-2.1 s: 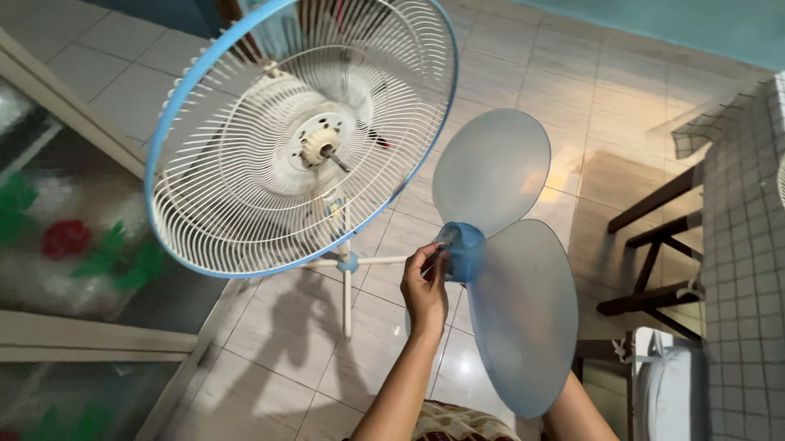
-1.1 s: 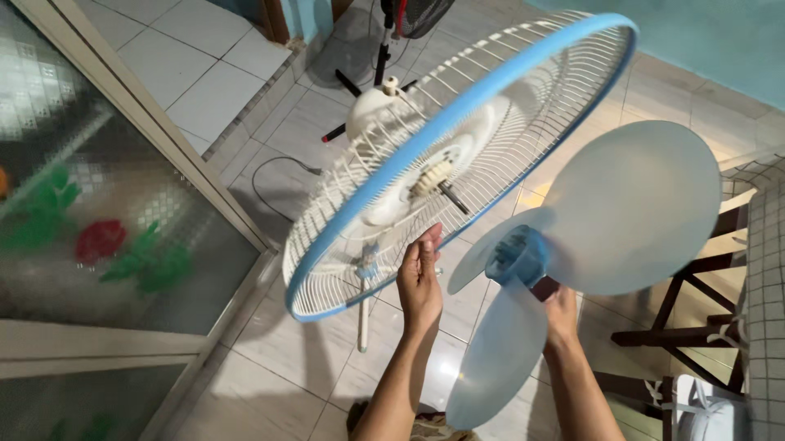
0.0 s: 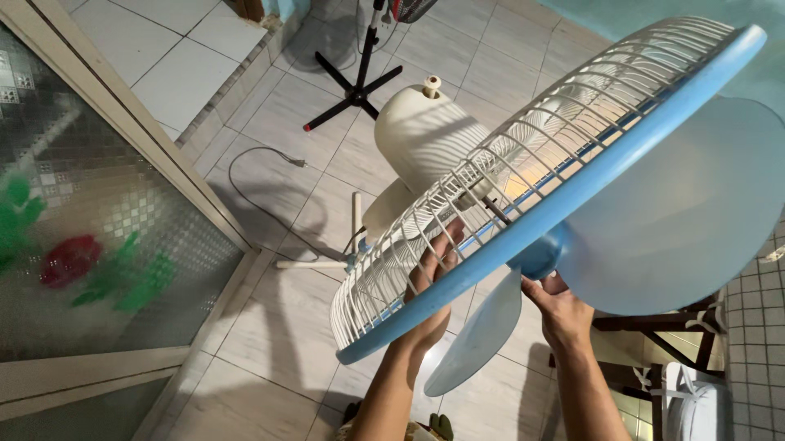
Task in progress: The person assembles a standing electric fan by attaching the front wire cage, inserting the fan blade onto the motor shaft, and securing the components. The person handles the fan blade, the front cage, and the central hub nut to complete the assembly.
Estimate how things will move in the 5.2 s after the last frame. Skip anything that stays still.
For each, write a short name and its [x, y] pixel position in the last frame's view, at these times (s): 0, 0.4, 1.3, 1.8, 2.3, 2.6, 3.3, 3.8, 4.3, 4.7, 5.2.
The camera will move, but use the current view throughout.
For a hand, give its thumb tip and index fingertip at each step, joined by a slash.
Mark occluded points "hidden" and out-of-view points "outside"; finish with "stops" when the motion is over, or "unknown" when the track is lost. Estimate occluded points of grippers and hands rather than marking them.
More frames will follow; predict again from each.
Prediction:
translucent blue fan blade: [542, 249] [545, 254] [545, 239] [540, 238] [543, 235] [549, 234] [540, 228] [537, 228] [538, 229] [538, 233] [540, 235]
left hand: [451, 252]/[454, 221] [465, 243]/[474, 206] [461, 269]/[465, 232] [335, 267]/[365, 249] [450, 166]/[470, 148] [466, 196]/[484, 169] [463, 199]/[486, 175] [468, 210]/[486, 176] [470, 188]/[494, 177] stops
right hand: [521, 279]/[545, 248] [523, 281]/[552, 245] [525, 278]/[544, 252] [527, 276]/[543, 255] [520, 267]/[534, 256] [532, 268]/[533, 264] [516, 263]/[527, 254] [513, 259]/[538, 232] [526, 265]/[552, 241] [519, 267]/[544, 249] [525, 273]/[547, 251]

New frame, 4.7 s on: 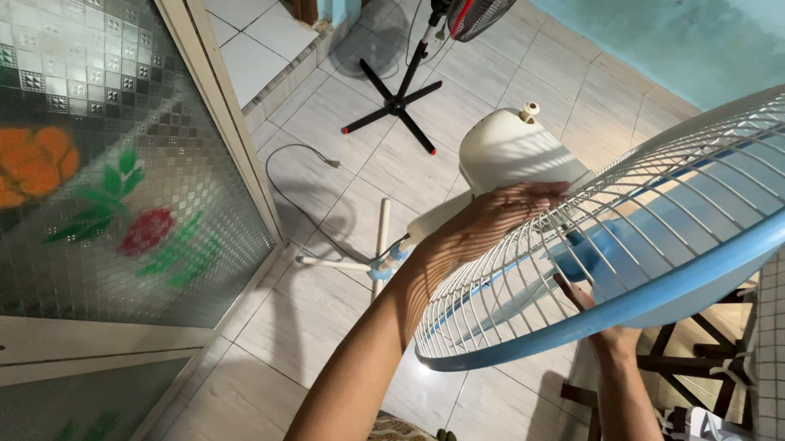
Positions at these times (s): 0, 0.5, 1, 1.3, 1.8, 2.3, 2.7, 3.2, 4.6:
translucent blue fan blade: [589, 254] [592, 256] [592, 257] [591, 249] [578, 242] [586, 244] [591, 248] [591, 252] [587, 253]
left hand: [552, 203]/[567, 192] [549, 204]/[568, 193] [561, 205]/[577, 200] [554, 196]/[572, 189] [417, 337]/[416, 333] [451, 357]/[459, 348] [498, 319]/[490, 297] [505, 311]/[492, 279] [519, 297]/[520, 257]
right hand: [565, 285]/[592, 270] [573, 292]/[596, 273] [557, 275]/[588, 249] [561, 282]/[594, 251] [566, 279]/[595, 250] [569, 278]/[575, 256] [587, 291]/[580, 269] [597, 284]/[594, 263] [584, 293]/[587, 272]

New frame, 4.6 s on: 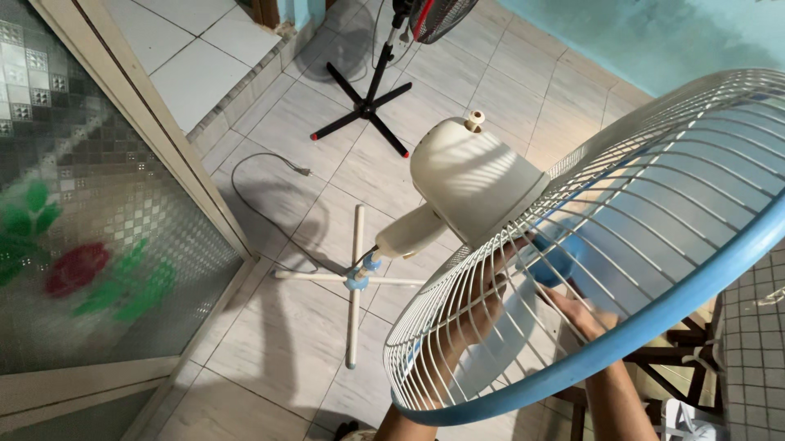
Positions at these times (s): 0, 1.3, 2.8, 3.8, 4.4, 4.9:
translucent blue fan blade: [553, 254] [552, 257] [543, 250] [474, 202] stops
left hand: [482, 308]/[480, 268] [497, 282]/[505, 241] [494, 166]/[454, 107] [318, 233]/[296, 210] [441, 326]/[439, 317] [484, 354]/[481, 349]
right hand: [554, 293]/[556, 272] [545, 279]/[557, 280] [532, 282]/[548, 284] [513, 263]/[555, 218] [561, 300]/[563, 297] [578, 314]/[572, 310]

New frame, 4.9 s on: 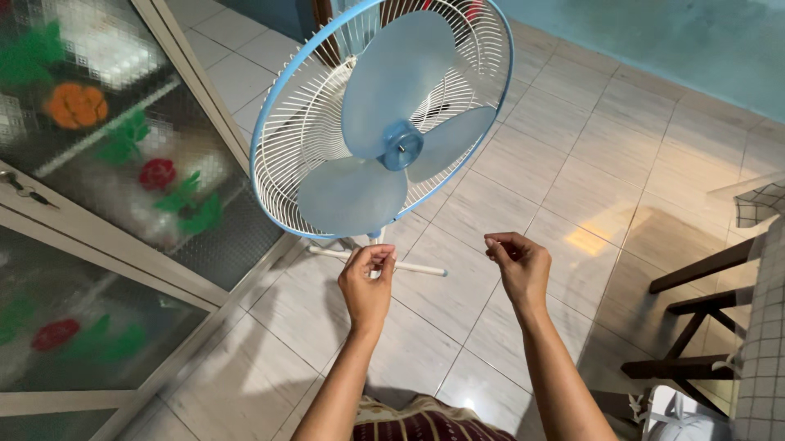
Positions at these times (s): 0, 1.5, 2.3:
left hand: [393, 254]/[390, 248] [703, 310]/[713, 307] outside
right hand: [489, 239]/[488, 238] [761, 353]/[762, 341] outside

